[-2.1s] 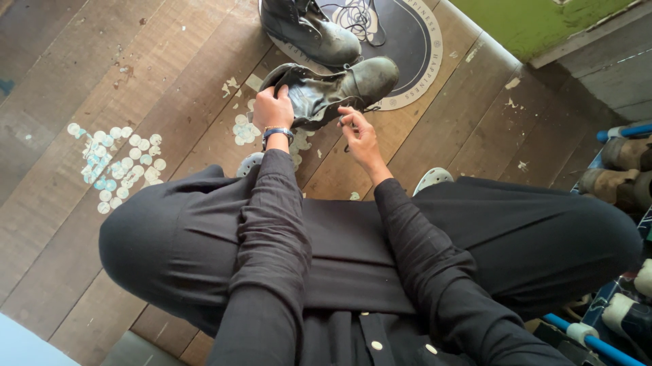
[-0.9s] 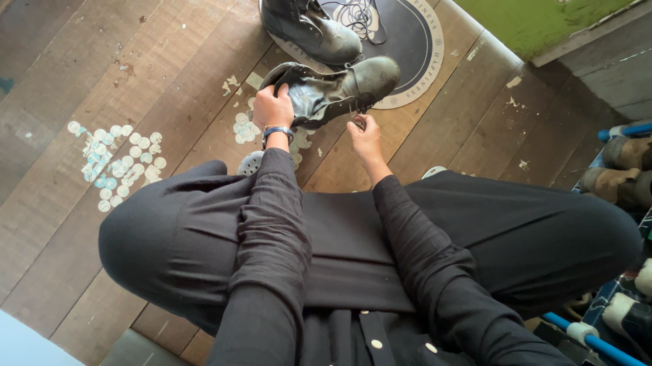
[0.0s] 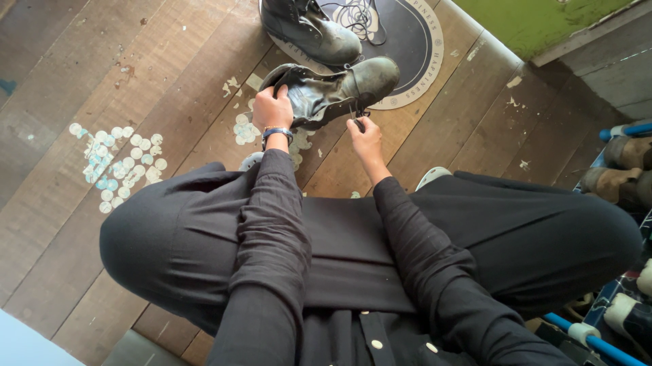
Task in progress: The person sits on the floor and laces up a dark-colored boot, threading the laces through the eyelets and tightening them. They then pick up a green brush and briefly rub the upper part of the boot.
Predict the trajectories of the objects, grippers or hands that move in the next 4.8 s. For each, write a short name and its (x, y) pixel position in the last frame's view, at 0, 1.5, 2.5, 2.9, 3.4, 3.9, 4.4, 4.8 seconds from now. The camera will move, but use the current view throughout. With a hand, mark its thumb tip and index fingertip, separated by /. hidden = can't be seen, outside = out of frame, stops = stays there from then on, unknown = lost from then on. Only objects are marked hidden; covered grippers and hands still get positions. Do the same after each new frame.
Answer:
right hand: (351, 122)/(352, 126) (340, 138)/(342, 138) (345, 123)/(353, 118) (346, 126)/(348, 127) (342, 138)/(343, 136) (338, 137)/(341, 138) (348, 120)/(351, 131) (343, 123)/(350, 123)

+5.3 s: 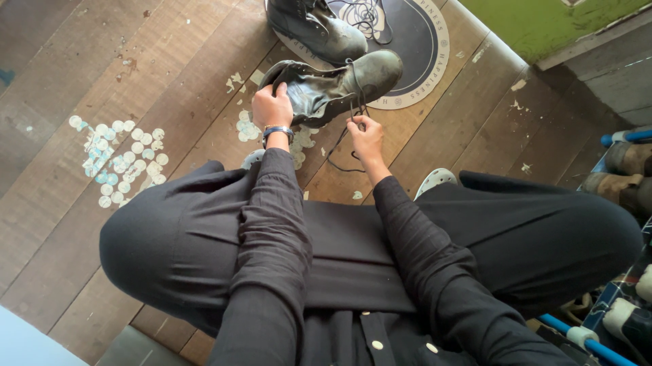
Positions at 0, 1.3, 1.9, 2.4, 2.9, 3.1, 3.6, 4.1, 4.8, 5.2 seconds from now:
dark leather boot: (331, 88) (332, 86) (345, 92) (356, 86) (332, 84) (205, 186) stops
black bootlace: (356, 117) (351, 120) (484, 40) (451, 50) (430, 46) stops
green shoe brush: hidden hidden hidden hidden outside outside outside (418, 77) (448, 48) (489, 45)
left hand: (284, 83)/(279, 91) (286, 85)/(287, 97) (312, 74)/(308, 82) (339, 66)/(331, 74) (337, 63)/(312, 30) (352, 36)/(337, 3) (401, 61)/(398, 48) (410, 74)/(403, 74) (437, 36)/(429, 32) (458, 15)/(453, 15)
right hand: (351, 123)/(350, 122) (352, 98)/(362, 103) (504, 12)/(502, 11) (479, 30)/(469, 32) (456, 34)/(462, 22) (426, 22)/(434, 5) (438, 82)/(446, 61) (450, 102)/(457, 83) (458, 28)/(466, 3) (500, 18)/(493, 18)

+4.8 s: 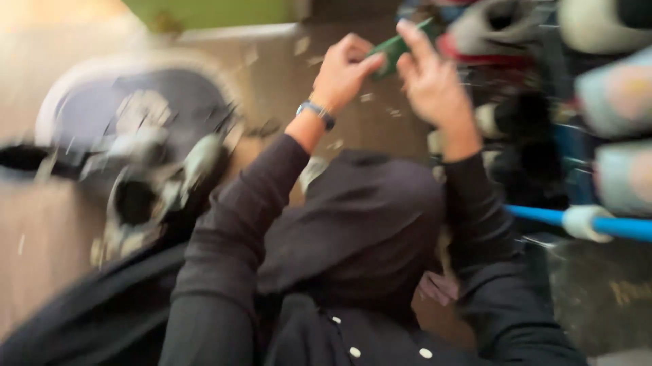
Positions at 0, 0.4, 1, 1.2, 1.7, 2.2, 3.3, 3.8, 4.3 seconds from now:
dark leather boot: (168, 193) (168, 193) (168, 193) (315, 109) (328, 57) (326, 46) (322, 65) (329, 64) (342, 57)
green shoe brush: (399, 48) (448, 17) (398, 62) (383, 70) (406, 37) (397, 40) (321, 70) (333, 85) (313, 112)
left hand: (379, 60)/(370, 55) (399, 30)/(393, 27) (329, 93)/(317, 112) (318, 111)/(323, 119) (313, 103)/(322, 99) (317, 102)/(325, 89) (321, 129)/(326, 101) stops
right hand: (401, 59)/(403, 25) (453, 0)/(444, 3) (391, 62)/(401, 30) (375, 67)/(384, 39) (397, 26)/(400, 11) (385, 23)/(385, 2) (330, 56)/(302, 39) (336, 69)/(310, 52) (328, 86)/(290, 82)

